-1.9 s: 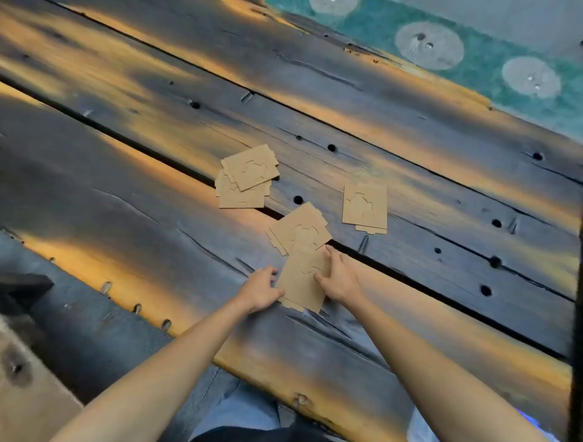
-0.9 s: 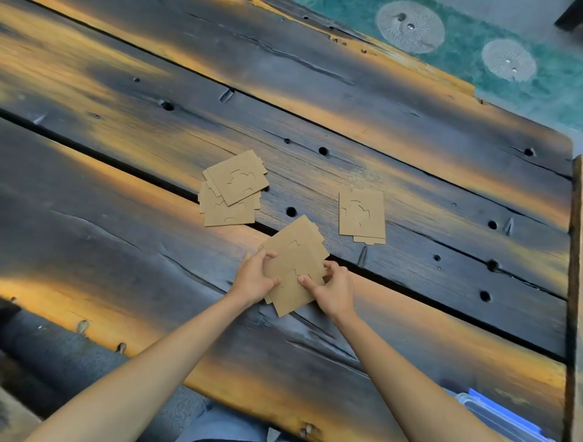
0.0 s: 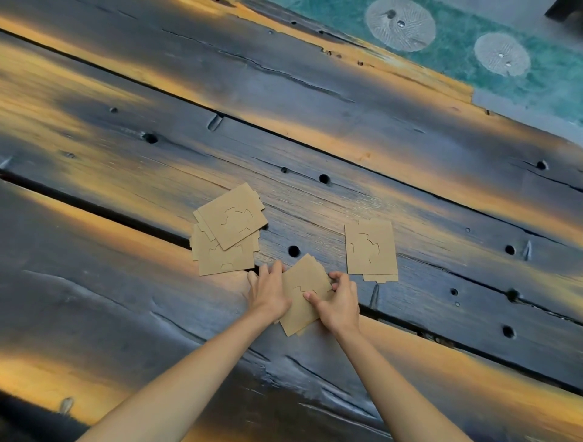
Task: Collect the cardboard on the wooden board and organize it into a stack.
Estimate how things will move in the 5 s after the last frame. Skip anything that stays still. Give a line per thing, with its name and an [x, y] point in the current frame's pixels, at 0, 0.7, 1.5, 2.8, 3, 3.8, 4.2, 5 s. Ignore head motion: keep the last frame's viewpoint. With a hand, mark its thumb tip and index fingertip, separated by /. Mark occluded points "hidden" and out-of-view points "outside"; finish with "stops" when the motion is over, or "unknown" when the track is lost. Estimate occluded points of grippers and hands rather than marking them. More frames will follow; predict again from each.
stack of brown cardboard pieces: [304, 294] [303, 315] [364, 264] [365, 252] [354, 257] [290, 272] [249, 243] [235, 213]
left hand: [286, 298]/[285, 273] [290, 318]/[291, 297] [351, 267]/[339, 251] [348, 242]/[339, 226] [338, 250]/[327, 238] [278, 255]/[282, 233] [231, 234]/[229, 209] [215, 208]/[200, 195]
right hand: [305, 293]/[328, 276] [307, 311]/[325, 281] [381, 273]/[387, 265] [381, 257]/[381, 249] [373, 257]/[371, 243] [305, 259]/[295, 243] [278, 234]/[279, 224] [248, 193]/[249, 188]

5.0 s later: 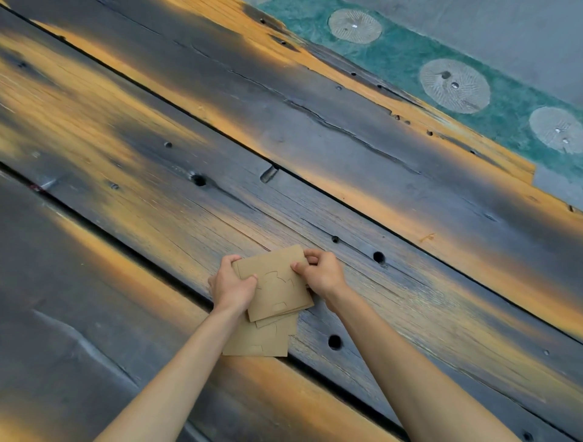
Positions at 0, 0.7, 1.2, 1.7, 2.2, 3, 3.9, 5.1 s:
stack of brown cardboard pieces: [274, 284] [315, 314] [299, 329] [268, 315] [264, 317] [275, 370] [284, 388] outside
left hand: [254, 275]/[241, 256] [303, 300]/[300, 277] [279, 307]/[279, 299] [244, 316]/[228, 300] [238, 318]/[223, 299] [242, 381]/[248, 389] [241, 389]/[257, 394] outside
right hand: [293, 264]/[295, 256] [346, 297]/[342, 300] [331, 306]/[331, 290] [296, 299]/[303, 290] [293, 302]/[300, 294] [320, 381]/[308, 418] [336, 420]/[305, 430] outside

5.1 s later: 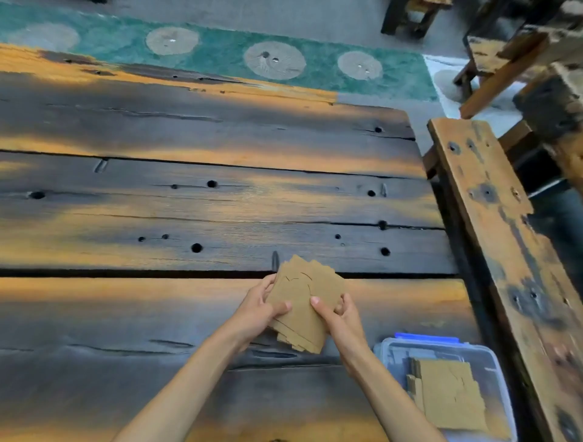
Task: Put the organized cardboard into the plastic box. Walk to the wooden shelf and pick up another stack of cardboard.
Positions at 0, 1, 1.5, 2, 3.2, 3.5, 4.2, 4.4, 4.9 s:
stack of brown cardboard pieces: [305, 303] [430, 379] [417, 375] [413, 378] [413, 378] hidden hidden hidden hidden
left hand: [291, 306]/[291, 280] [437, 375]/[427, 359] [428, 369]/[426, 365] [419, 346]/[418, 356] outside outside outside unknown
right hand: [312, 300]/[322, 289] [480, 390]/[481, 377] [469, 387]/[480, 367] [476, 357]/[468, 346] outside/[220, 420] outside outside outside unknown

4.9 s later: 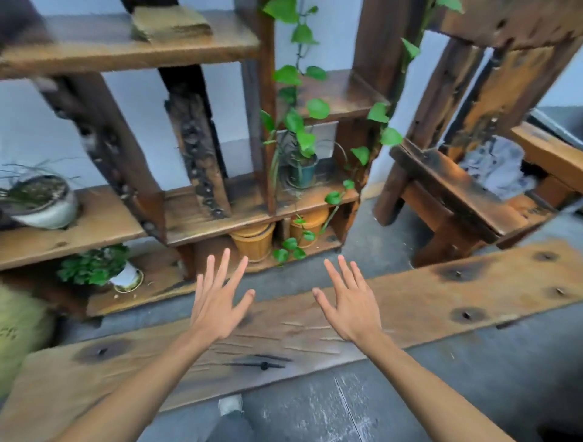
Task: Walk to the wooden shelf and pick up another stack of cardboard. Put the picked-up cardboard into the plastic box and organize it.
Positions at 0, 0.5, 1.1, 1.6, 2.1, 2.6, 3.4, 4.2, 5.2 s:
second stack of brown cardboard pieces: [169, 23] [169, 23] [169, 23] [169, 23] [166, 23] [163, 11] [163, 10] [165, 11] [229, 120]
left hand: [251, 289]/[244, 256] [164, 182]/[151, 145] [113, 12]/outside outside/[119, 5] [139, 20]/[132, 20] [138, 20]/outside [145, 24]/outside [142, 23]/outside [211, 131]/[209, 110]
right hand: [317, 287]/[328, 258] [229, 188]/[241, 162] [187, 34]/[201, 14] outside/[214, 13] [191, 21]/[208, 27] [184, 29]/outside [175, 24]/outside [182, 12]/[188, 0] [247, 119]/[249, 112]

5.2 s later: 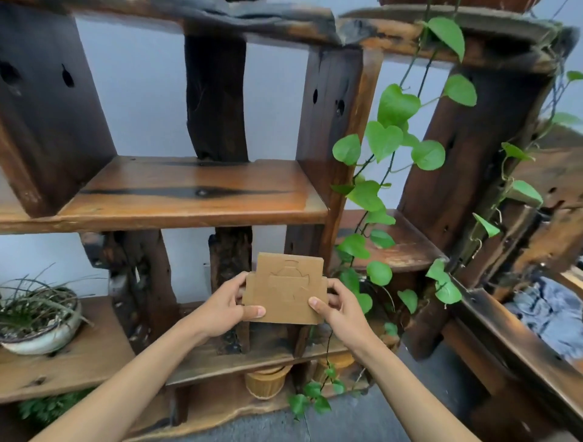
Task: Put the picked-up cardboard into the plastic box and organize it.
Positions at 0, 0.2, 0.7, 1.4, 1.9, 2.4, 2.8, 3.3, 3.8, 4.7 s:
second stack of brown cardboard pieces: [286, 289] [295, 326] [346, 409] outside outside hidden hidden hidden hidden hidden
left hand: [266, 311]/[267, 281] [272, 341]/[277, 315] [320, 398]/[329, 390] outside outside unknown
right hand: [311, 299]/[313, 289] [321, 337]/[323, 326] [373, 434]/[376, 422] outside outside unknown

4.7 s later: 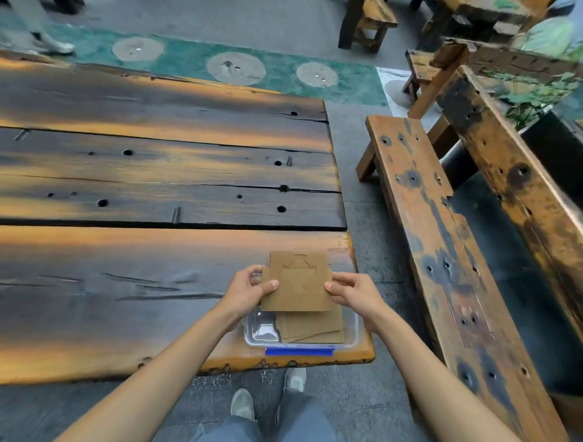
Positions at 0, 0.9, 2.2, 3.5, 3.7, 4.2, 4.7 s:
second stack of brown cardboard pieces: [297, 282] [312, 307] [310, 316] [318, 315] [318, 316] [318, 320] [316, 324]
left hand: [277, 282]/[272, 272] [294, 305]/[292, 291] [299, 284]/[298, 290] [314, 286]/[291, 281] [313, 289]/[307, 290] [318, 284]/[311, 300] [315, 286]/[305, 303]
right hand: [326, 285]/[321, 276] [340, 304]/[340, 303] [316, 310]/[318, 287] [324, 318]/[326, 283] [323, 316]/[326, 290] [322, 317]/[324, 287] [323, 324]/[326, 303]

